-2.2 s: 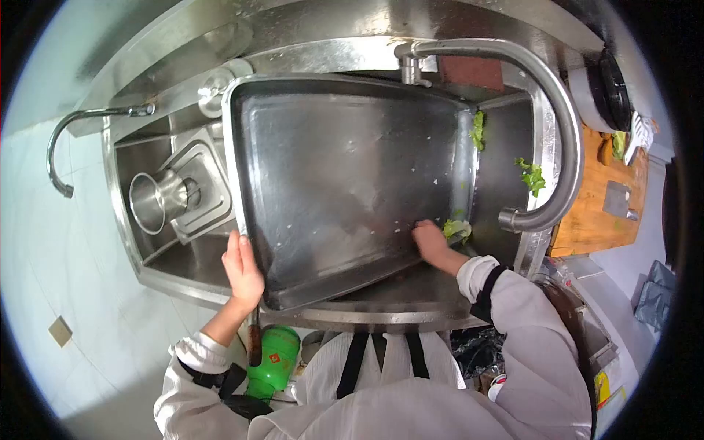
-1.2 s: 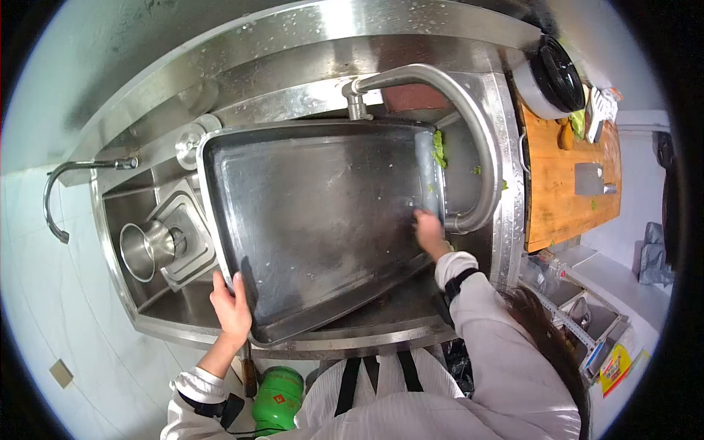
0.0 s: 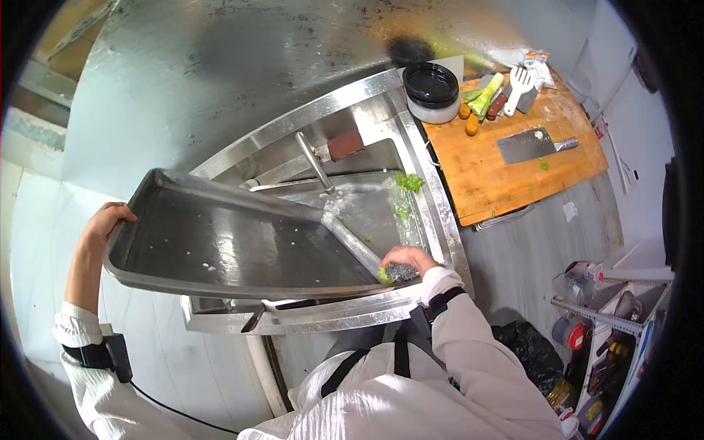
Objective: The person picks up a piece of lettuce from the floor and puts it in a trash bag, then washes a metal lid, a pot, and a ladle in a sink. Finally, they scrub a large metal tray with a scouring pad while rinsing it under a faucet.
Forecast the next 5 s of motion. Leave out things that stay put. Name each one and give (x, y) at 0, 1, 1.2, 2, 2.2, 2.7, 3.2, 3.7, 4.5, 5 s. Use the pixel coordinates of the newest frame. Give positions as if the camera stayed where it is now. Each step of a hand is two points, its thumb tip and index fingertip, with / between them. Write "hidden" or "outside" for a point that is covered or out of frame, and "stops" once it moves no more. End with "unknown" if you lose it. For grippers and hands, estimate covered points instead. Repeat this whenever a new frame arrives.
large metal tray: (253, 240) (250, 265) (319, 254) (396, 245) (406, 246) (405, 246) (393, 244) (381, 239) (376, 240) (372, 234)
steel wool scouring pad: (400, 272) (415, 268) (454, 263) (489, 245) (490, 248) (490, 245) (488, 212) (326, 225) (385, 216) (396, 220)
thick gooseneck faucet: (313, 159) (313, 159) (313, 159) (313, 159) (316, 146) (301, 110) (308, 140) (308, 140) (308, 140) (319, 142)
left hand: (128, 214)/(129, 212) (141, 318)/(138, 296) (216, 316)/(211, 299) (291, 199)/(281, 193) (318, 168)/(309, 166) (309, 150)/(308, 153) (278, 196)/(276, 191) (286, 274)/(273, 264) (277, 262)/(276, 265) (303, 167)/(300, 169)
right hand: (380, 265)/(383, 264) (396, 258)/(401, 252) (444, 255)/(449, 244) (485, 240)/(494, 232) (485, 241)/(494, 230) (484, 239)/(493, 231) (475, 213)/(487, 202) (331, 239)/(323, 218) (394, 230)/(386, 205) (403, 234)/(396, 209)

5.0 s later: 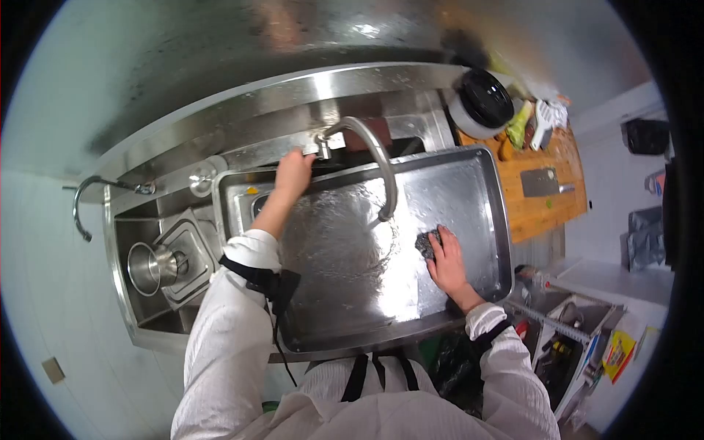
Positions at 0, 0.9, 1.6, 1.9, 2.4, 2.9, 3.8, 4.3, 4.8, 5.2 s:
steel wool scouring pad: (428, 244) (427, 242) (330, 193) (260, 224) (290, 310) (295, 342) (304, 301) (438, 287) (465, 285) (369, 257)
left hand: (310, 155)/(302, 156) (290, 196)/(282, 192) (271, 288)/(271, 296) (271, 296)/(271, 303) (267, 294)/(270, 299) (266, 292)/(270, 299) (268, 293)/(271, 297) (271, 293)/(273, 299) stops
right hand: (431, 260)/(432, 233) (431, 259)/(433, 233) (329, 201)/(337, 182) (265, 232)/(263, 221) (300, 319)/(293, 309) (308, 343)/(306, 339) (316, 314)/(306, 306) (447, 297)/(444, 293) (472, 293)/(468, 288) (381, 266)/(376, 261)

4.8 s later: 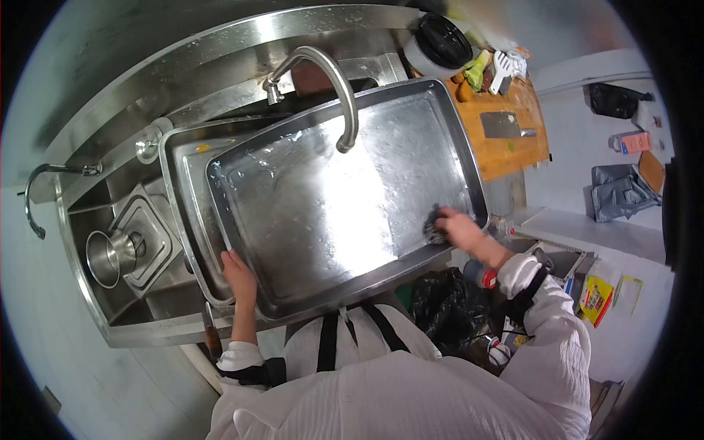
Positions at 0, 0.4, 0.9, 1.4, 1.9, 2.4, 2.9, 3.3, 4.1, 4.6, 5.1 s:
large metal tray: (347, 200) (350, 196) (351, 201) (353, 199) (357, 195) (359, 198) (359, 201) (366, 194) stops
steel wool scouring pad: (435, 224) (330, 199) (468, 217) (267, 248) (300, 271) (315, 232) (350, 134) (280, 173) (289, 149) (444, 86) (450, 97)
left hand: (232, 252)/(235, 259) (233, 251)/(235, 258) (233, 247)/(236, 256) (233, 247)/(235, 255) (241, 242)/(245, 252) (243, 245)/(246, 254) (247, 249)/(248, 258) (251, 247)/(251, 256) stops
right hand: (443, 232)/(438, 227) (344, 207)/(338, 203) (479, 223)/(478, 222) (283, 251)/(280, 247) (314, 280)/(306, 276) (340, 234)/(330, 230) (357, 141)/(354, 126) (282, 182)/(283, 177) (291, 158)/(291, 154) (440, 89)/(446, 90) (448, 99)/(455, 90)

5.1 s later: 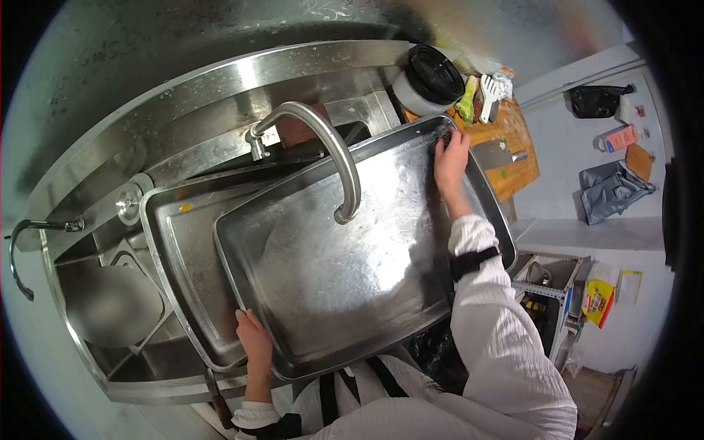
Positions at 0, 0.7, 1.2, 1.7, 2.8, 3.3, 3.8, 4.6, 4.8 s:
large metal tray: (361, 247) (374, 250) (358, 248) (365, 252) (394, 263) (519, 272) (364, 270) (341, 234) (345, 236)
steel wool scouring pad: (445, 137) (286, 204) (396, 145) hidden (530, 209) (661, 160) (507, 255) (468, 257) (468, 257)
thick gooseneck faucet: (322, 125) (322, 125) (322, 125) (322, 125) (322, 125) (322, 125) (322, 125) (297, 152) (288, 153)
left hand: (250, 309)/(250, 318) (250, 308)/(249, 316) (246, 309)/(244, 317) (253, 307)/(252, 314) (258, 314)/(259, 322) (323, 327)/(328, 330) (226, 317)/(228, 324) (280, 148)/(266, 151) (269, 158)/(270, 153)
right hand: (444, 141)/(451, 129) (292, 214)/(289, 209) (392, 152)/(397, 146) (335, 176)/(337, 173) (536, 196)/(528, 197) unknown

